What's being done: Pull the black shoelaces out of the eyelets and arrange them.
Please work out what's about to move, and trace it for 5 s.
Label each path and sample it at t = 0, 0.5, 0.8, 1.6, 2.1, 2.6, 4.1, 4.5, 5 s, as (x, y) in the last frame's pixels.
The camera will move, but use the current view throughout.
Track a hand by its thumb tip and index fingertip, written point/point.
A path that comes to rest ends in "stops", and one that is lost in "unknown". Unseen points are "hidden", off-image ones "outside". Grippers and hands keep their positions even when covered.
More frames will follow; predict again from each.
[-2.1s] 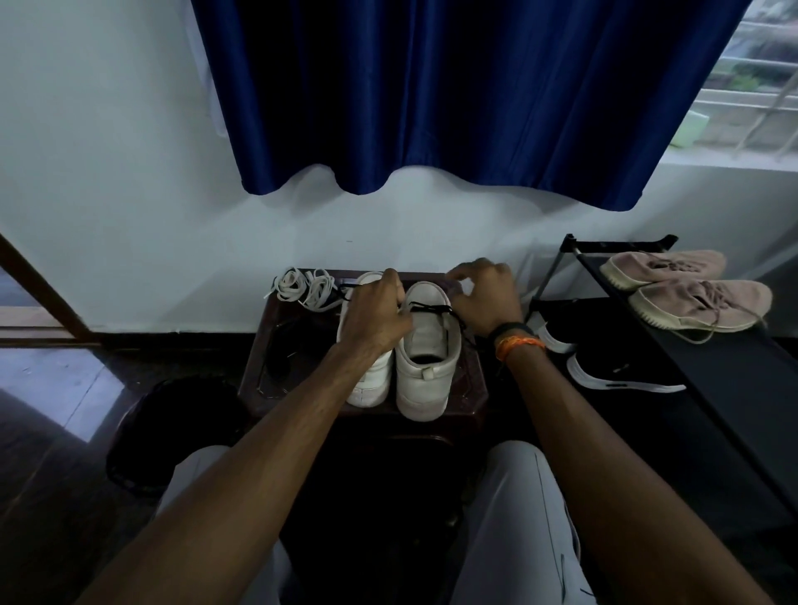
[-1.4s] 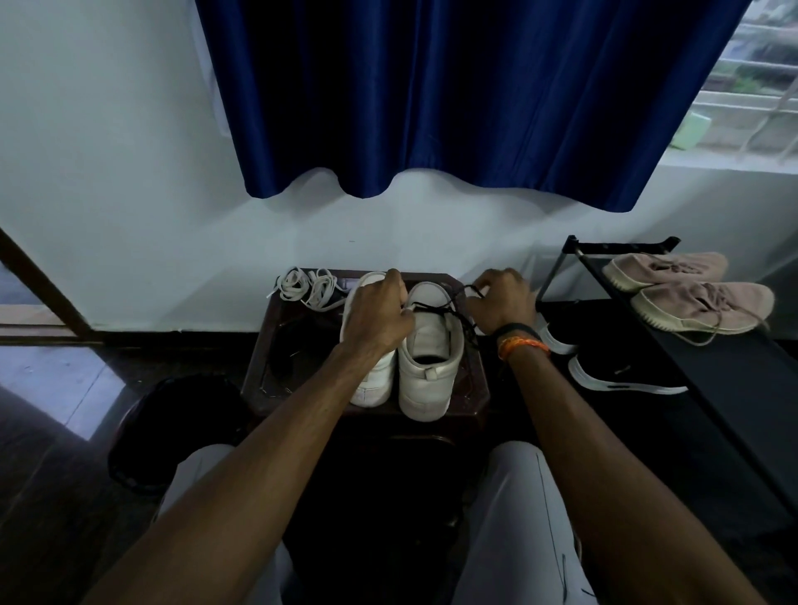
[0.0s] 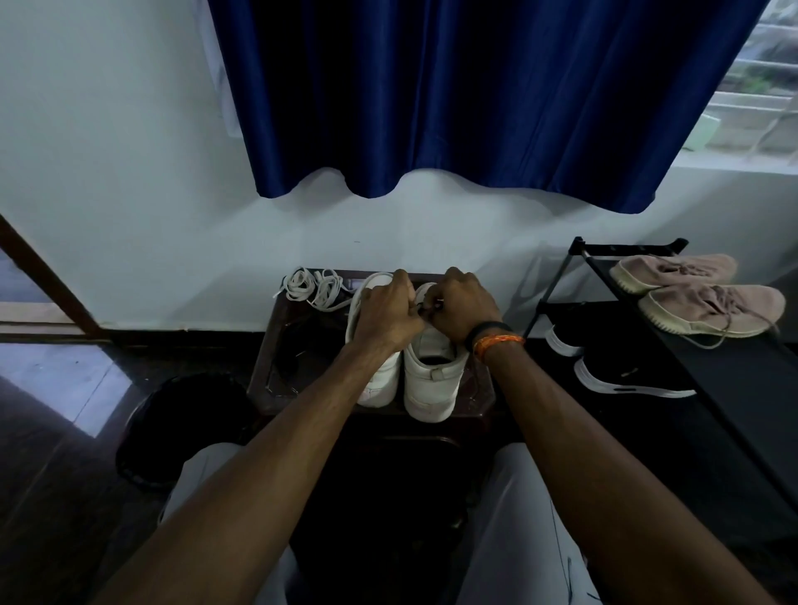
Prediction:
black shoelace: (430, 307) (454, 314) (465, 320) (442, 305) (439, 307) (440, 309) (441, 310) (448, 312) (366, 297)
left hand: (408, 311)/(410, 297) (406, 312)/(413, 300) (421, 314)/(440, 293) (401, 282)/(411, 284) (424, 285)/(416, 294) (429, 296)/(435, 285) (419, 292)/(422, 293) (435, 307)/(438, 307) (313, 218)/(311, 215)
right hand: (428, 309)/(433, 306) (551, 278)/(555, 289) (513, 296)/(516, 293) (465, 306)/(468, 312) (460, 318)/(457, 305) (455, 321)/(461, 317) (458, 317)/(460, 318) (460, 319)/(462, 321) (463, 322)/(461, 321)

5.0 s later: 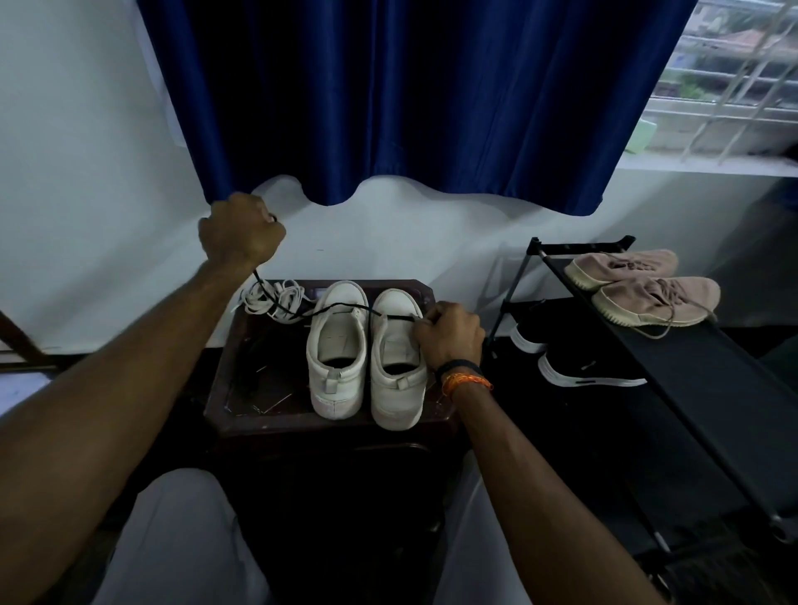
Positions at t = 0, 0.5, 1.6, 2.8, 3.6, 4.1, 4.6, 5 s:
black shoelace: (327, 307) (373, 312) (349, 306) (401, 223) (393, 236) (384, 239) (391, 266) (380, 230)
left hand: (265, 229)/(265, 225) (340, 293)/(345, 268) (425, 388)/(419, 359) (433, 367)/(411, 362) (390, 195)/(396, 220) (361, 189)/(362, 198) (475, 396)/(441, 345) (439, 391)/(433, 330)
right hand: (425, 327)/(423, 327) (404, 335)/(405, 312) (402, 313)/(400, 318) (414, 103)/(405, 119) (370, 299)/(380, 295) (402, 252)/(400, 266) (401, 244)/(402, 263) (394, 199)/(393, 218)

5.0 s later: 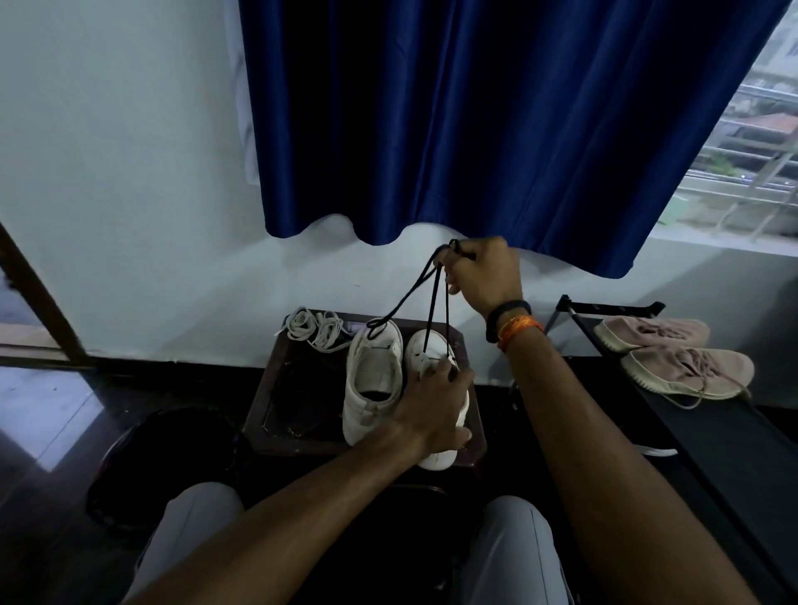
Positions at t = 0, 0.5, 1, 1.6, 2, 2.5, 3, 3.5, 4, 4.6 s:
black shoelace: (430, 277) (458, 291) (447, 281) (406, 305) (407, 297) (443, 311) (418, 281) (424, 290) (429, 232) (384, 225)
left hand: (468, 436)/(466, 374) (493, 387)/(461, 359) (460, 302)/(435, 327) (411, 294)/(394, 300) (411, 282)/(400, 294) (454, 297)/(442, 307) (408, 262)/(410, 265) (393, 255)/(414, 237) (398, 229)/(389, 248) (394, 151)/(419, 153)
right hand: (446, 251)/(443, 268) (481, 256)/(475, 273) (459, 262)/(449, 271) (442, 358)/(458, 353) (447, 357)/(436, 346) (443, 340)/(448, 343) (445, 296)/(443, 305) (446, 244)/(438, 264) (557, 233)/(545, 238) (405, 314)/(412, 278)

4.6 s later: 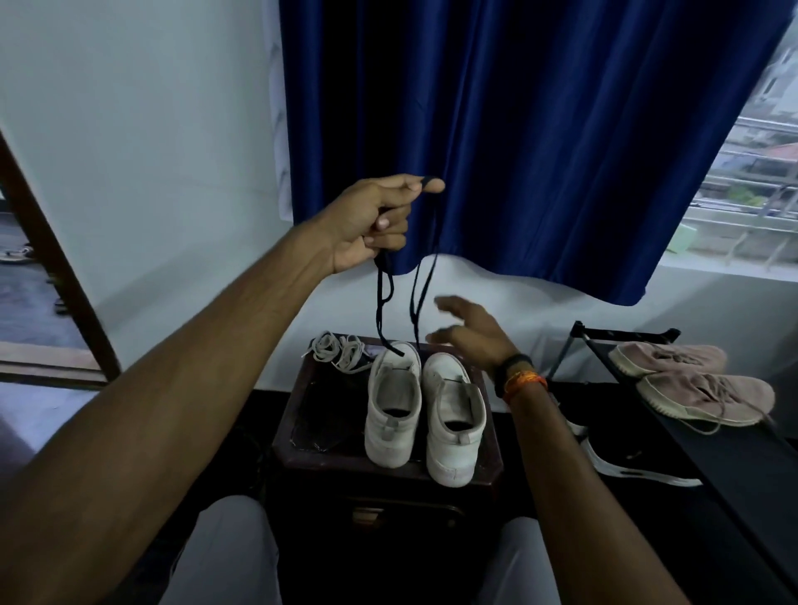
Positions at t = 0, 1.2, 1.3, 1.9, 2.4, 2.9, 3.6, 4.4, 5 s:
black shoelace: (405, 256) (369, 273) (365, 282) (383, 326) (344, 332) (340, 314) (308, 340) (314, 398) (310, 402)
left hand: (415, 194)/(436, 195) (296, 234)/(303, 230) (291, 278)/(302, 275) (378, 307)/(386, 324) (341, 295)/(354, 309) (338, 292)/(349, 307) (296, 331)/(332, 331) (325, 377)/(327, 380) (297, 384)/(306, 394)
right hand: (424, 335)/(430, 303) (419, 291)/(407, 317) (422, 289)/(410, 314) (378, 293)/(373, 317) (344, 320)/(349, 337) (334, 330)/(332, 347) (311, 360)/(318, 371) (331, 394)/(330, 384) (332, 402)/(335, 394)

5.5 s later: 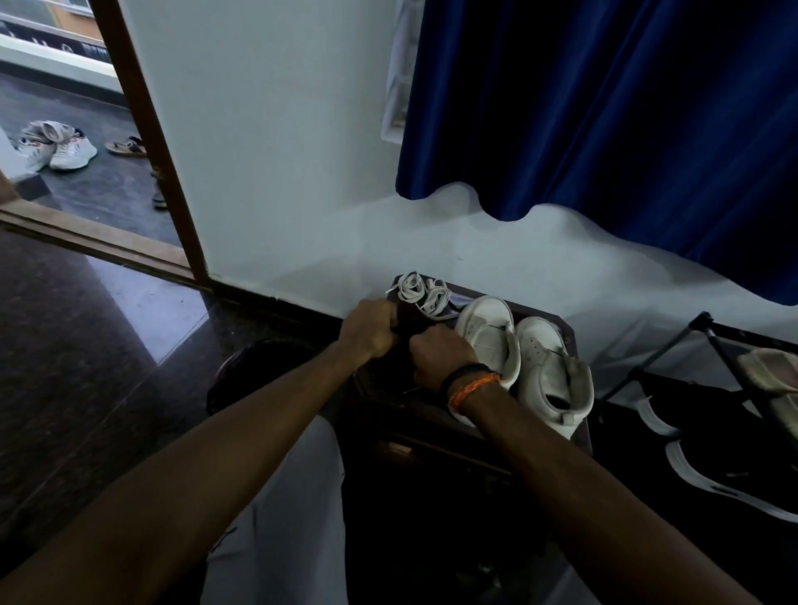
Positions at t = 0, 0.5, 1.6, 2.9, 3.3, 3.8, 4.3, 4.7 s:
black shoelace: (404, 332) (398, 335) (409, 338) (303, 302) (269, 371) (268, 388) hidden hidden
left hand: (391, 337)/(395, 326) (374, 312)/(378, 306) (413, 335)/(413, 313) (290, 317)/(295, 318) (249, 368)/(241, 368) (255, 385)/(243, 386) (289, 329)/(287, 331) (367, 288)/(371, 288)
right hand: (419, 354)/(420, 345) (436, 344)/(431, 324) (412, 367)/(406, 339) (298, 315)/(302, 321) (285, 364)/(295, 366) (278, 377)/(296, 377) (281, 341)/(277, 334) (376, 294)/(367, 288)

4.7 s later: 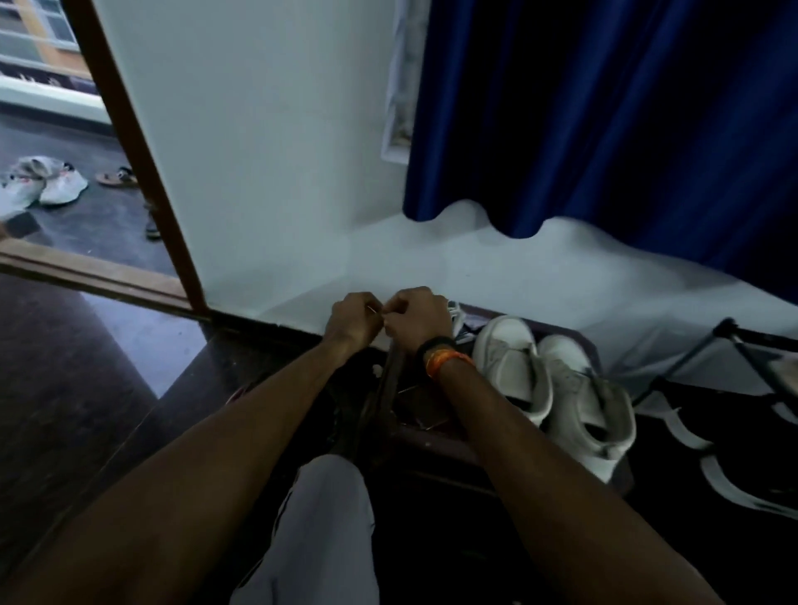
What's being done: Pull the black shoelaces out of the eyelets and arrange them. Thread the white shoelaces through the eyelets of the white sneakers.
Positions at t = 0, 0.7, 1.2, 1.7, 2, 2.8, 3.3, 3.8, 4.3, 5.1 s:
white shoelace: (456, 319) (451, 320) (470, 304) (527, 241) (589, 212) (596, 260) (560, 322) (619, 284) (635, 222) (586, 288)
left hand: (380, 316)/(384, 315) (426, 328)/(428, 330) (434, 329)/(435, 332) (528, 277)/(538, 247) (554, 246)/(571, 256) (517, 224)/(527, 230) (553, 220)/(560, 222) (673, 207)/(673, 202) (543, 158)/(555, 154) (600, 230)/(604, 222)
right hand: (393, 324)/(382, 317) (445, 322)/(470, 302) (481, 281)/(493, 282) (532, 224)/(533, 234) (598, 189)/(593, 205) (677, 257)/(661, 261) (646, 354)/(623, 348) (628, 255)/(602, 248) (697, 263)/(692, 275) (581, 377)/(574, 370)

